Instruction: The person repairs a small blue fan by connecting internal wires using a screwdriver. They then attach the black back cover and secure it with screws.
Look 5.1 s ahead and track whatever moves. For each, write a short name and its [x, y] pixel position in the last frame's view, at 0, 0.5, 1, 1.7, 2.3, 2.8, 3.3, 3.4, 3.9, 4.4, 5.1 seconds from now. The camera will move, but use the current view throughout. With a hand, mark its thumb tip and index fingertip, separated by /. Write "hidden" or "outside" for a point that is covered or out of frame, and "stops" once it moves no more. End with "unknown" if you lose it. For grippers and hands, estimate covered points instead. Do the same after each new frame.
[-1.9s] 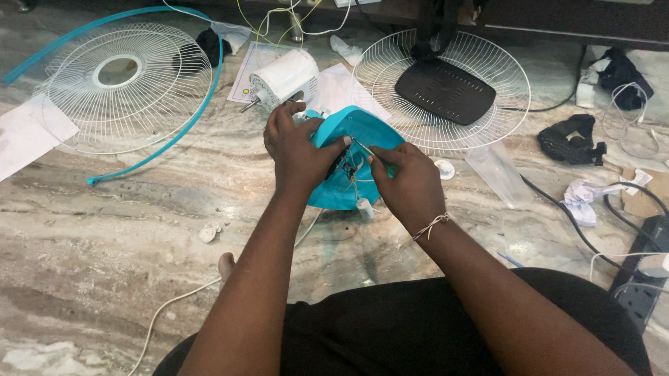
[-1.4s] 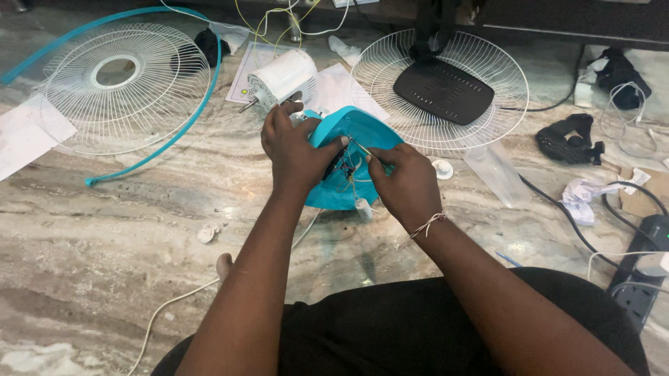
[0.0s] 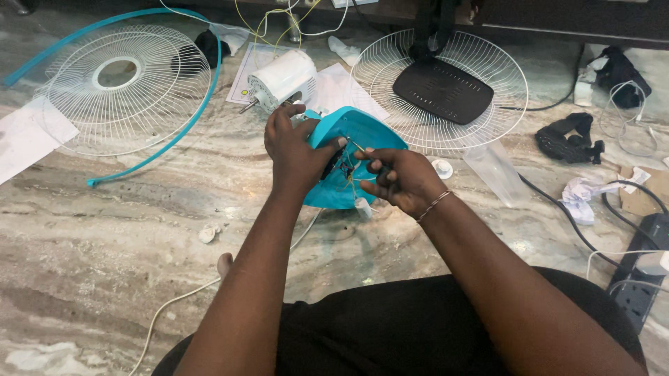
blue table fan body: [351, 157] [349, 158] [350, 158] [349, 156] [349, 158] [348, 163] [345, 164] [346, 162] [347, 144] [351, 144] [353, 146]
green screwdriver: [372, 158] [371, 157] [370, 157] [371, 157] [374, 157] [403, 198] [426, 209] stops
white cylindrical capacitor: [364, 208] [364, 208] [364, 208] [364, 208] [364, 208] [364, 208] [364, 214] [366, 214] [371, 180] [365, 166] [356, 170]
left hand: [343, 145]/[324, 130] [342, 145]/[322, 132] [344, 146]/[324, 132] [342, 145]/[322, 131] [343, 146]/[322, 132] [325, 166]/[300, 143] [310, 195]/[300, 188] [310, 191]/[303, 186] [299, 152]/[297, 155] [314, 148]/[309, 144] [320, 146]/[312, 143]
right hand: [369, 153]/[360, 158] [365, 158]/[372, 160] [361, 154]/[370, 150] [359, 156]/[367, 154] [374, 160]/[378, 167] [410, 197]/[413, 196] [365, 222]/[374, 201] [360, 224]/[369, 202] [354, 183]/[366, 174] [356, 174]/[372, 163] [375, 176]/[376, 162]

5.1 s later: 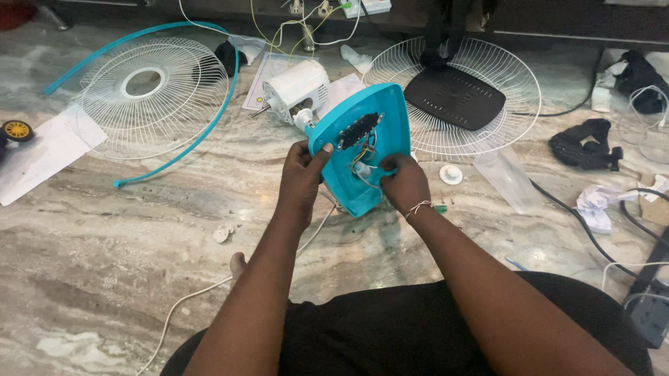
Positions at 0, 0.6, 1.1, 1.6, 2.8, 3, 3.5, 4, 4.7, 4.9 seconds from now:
blue table fan body: [362, 146] [348, 138] [348, 132] [340, 124] [330, 123] [323, 124] [315, 122] [333, 116] [325, 122] [326, 120]
white cylindrical capacitor: [363, 169] [352, 161] [351, 158] [353, 154] [345, 158] [340, 158] [333, 155] [343, 155] [324, 158] [324, 158]
left hand: [329, 146]/[322, 145] [305, 132]/[301, 135] [304, 127]/[301, 130] [289, 120]/[288, 125] [328, 166]/[282, 174] [334, 169]/[302, 182] [315, 169]/[289, 180] [318, 168]/[263, 164] [337, 166]/[282, 166] [335, 162]/[276, 167]
right hand: [384, 177]/[385, 163] [370, 171]/[370, 160] [369, 167]/[371, 160] [365, 157]/[372, 151] [357, 149]/[366, 138] [353, 152]/[364, 138] [345, 150]/[351, 130] [359, 144]/[370, 125] [341, 153]/[344, 144] [343, 155]/[346, 147]

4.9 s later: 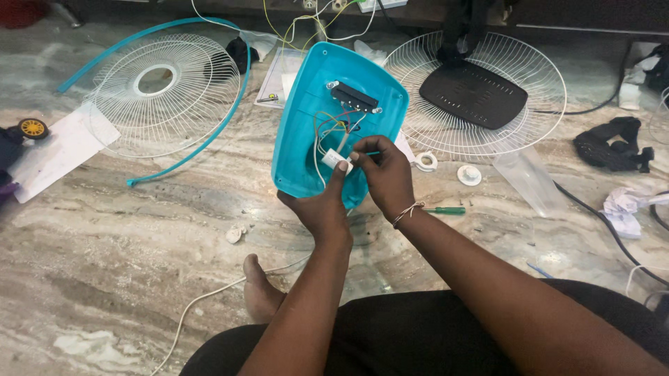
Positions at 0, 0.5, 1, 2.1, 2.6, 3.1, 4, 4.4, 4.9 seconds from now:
blue table fan body: [337, 120] [348, 110] [347, 108] [334, 113] [327, 113] [307, 98] [307, 105] [309, 106] [325, 124]
white cylindrical capacitor: [336, 161] [345, 152] [342, 151] [319, 147] [312, 146] [287, 126] [288, 126] [294, 129] [305, 151]
left hand: [345, 163]/[286, 168] [364, 173]/[332, 135] [351, 170]/[326, 136] [335, 163]/[306, 136] [327, 162]/[298, 136] [306, 146]/[273, 119] [307, 145]/[271, 115] [314, 151]/[280, 121] [322, 171]/[292, 143]
right hand: [353, 156]/[356, 148] [360, 151]/[366, 144] [360, 147]/[372, 142] [470, 202]/[467, 202] [405, 269]/[407, 266] [321, 251]/[310, 244] [280, 238]/[282, 234] [363, 214]/[360, 213] [400, 204]/[399, 198]

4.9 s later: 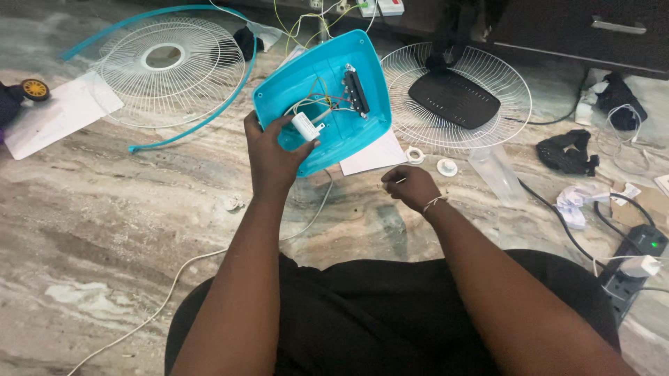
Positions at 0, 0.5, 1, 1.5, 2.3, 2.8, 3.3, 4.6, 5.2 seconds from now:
blue table fan body: [325, 102] [329, 106] [341, 115] [341, 119] [344, 124] [345, 125] [336, 149] [319, 130] [355, 136]
white cylindrical capacitor: [305, 126] [315, 118] [335, 134] [342, 139] [344, 140] [344, 141] [358, 128] [351, 157] [347, 148]
left hand: [319, 146]/[293, 118] [327, 139]/[301, 113] [344, 156]/[320, 121] [348, 167]/[332, 128] [352, 167]/[334, 129] [351, 167]/[335, 128] [315, 156]/[301, 120] [283, 147]/[276, 140] [348, 161]/[315, 137]
right hand: [386, 187]/[385, 181] [453, 154]/[453, 150] [397, 139]/[395, 136] [374, 142]/[368, 139] [368, 142]/[361, 144] [368, 145]/[363, 147] [373, 138]/[369, 130] [363, 159]/[355, 148] [362, 160]/[353, 145]

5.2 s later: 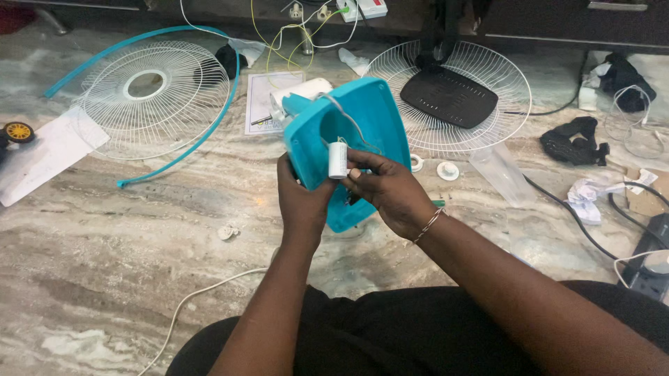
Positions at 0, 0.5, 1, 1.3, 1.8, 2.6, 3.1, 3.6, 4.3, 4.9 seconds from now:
blue table fan body: [346, 146] [364, 161] [355, 162] [358, 163] [364, 158] [356, 153] [355, 149] [351, 147] [351, 146] [346, 141]
white cylindrical capacitor: [338, 160] [347, 178] [376, 163] [372, 159] [374, 153] [365, 144] [359, 136] [354, 128] [348, 125] [342, 120]
left hand: [339, 173]/[305, 150] [332, 162]/[316, 151] [319, 144]/[309, 144] [329, 144]/[315, 148] [353, 172]/[316, 124] [347, 164]/[308, 125] [346, 155]/[307, 121] [340, 149]/[301, 118] [343, 149]/[303, 117] [337, 143]/[295, 116]
right hand: [354, 172]/[345, 156] [352, 193]/[342, 183] [367, 176]/[362, 170] [367, 174]/[363, 170] [364, 166]/[359, 161] [357, 158]/[351, 155] [351, 151]/[351, 152] [366, 142]/[364, 156] [358, 133]/[366, 124] [366, 137]/[363, 113]

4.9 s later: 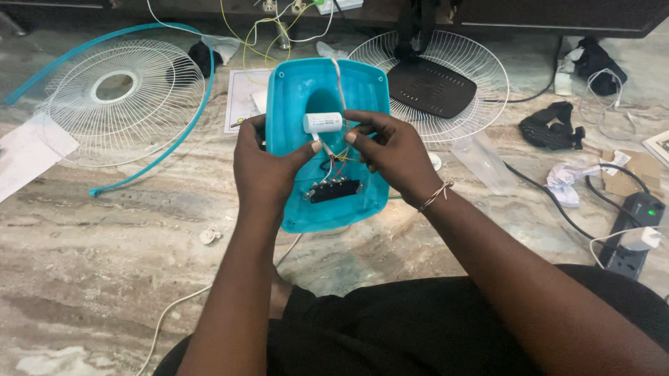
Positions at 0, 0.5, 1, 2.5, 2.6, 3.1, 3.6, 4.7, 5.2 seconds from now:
blue table fan body: [328, 144] [308, 132] [310, 132] [352, 147] [353, 148] [353, 151] [352, 152] [358, 158] [362, 158]
green screwdriver: hidden [403, 197] [401, 198] [393, 133] [393, 133] [391, 134] [396, 141] [397, 160] [393, 166]
white cylindrical capacitor: [323, 122] [300, 110] [302, 112] [349, 129] [350, 130] [352, 133] [355, 137] [365, 154] [365, 154]
left hand: [319, 146]/[274, 120] [295, 135]/[253, 114] [296, 135]/[255, 115] [342, 151]/[301, 125] [342, 152]/[303, 127] [345, 155]/[303, 130] [344, 158]/[311, 129] [350, 166]/[330, 135] [351, 164]/[330, 136]
right hand: [349, 139]/[345, 114] [414, 174]/[414, 159] [415, 193]/[415, 193] [399, 134]/[400, 124] [397, 134]/[398, 124] [396, 134]/[397, 126] [397, 143]/[401, 133] [389, 166]/[397, 165] [384, 174]/[390, 168]

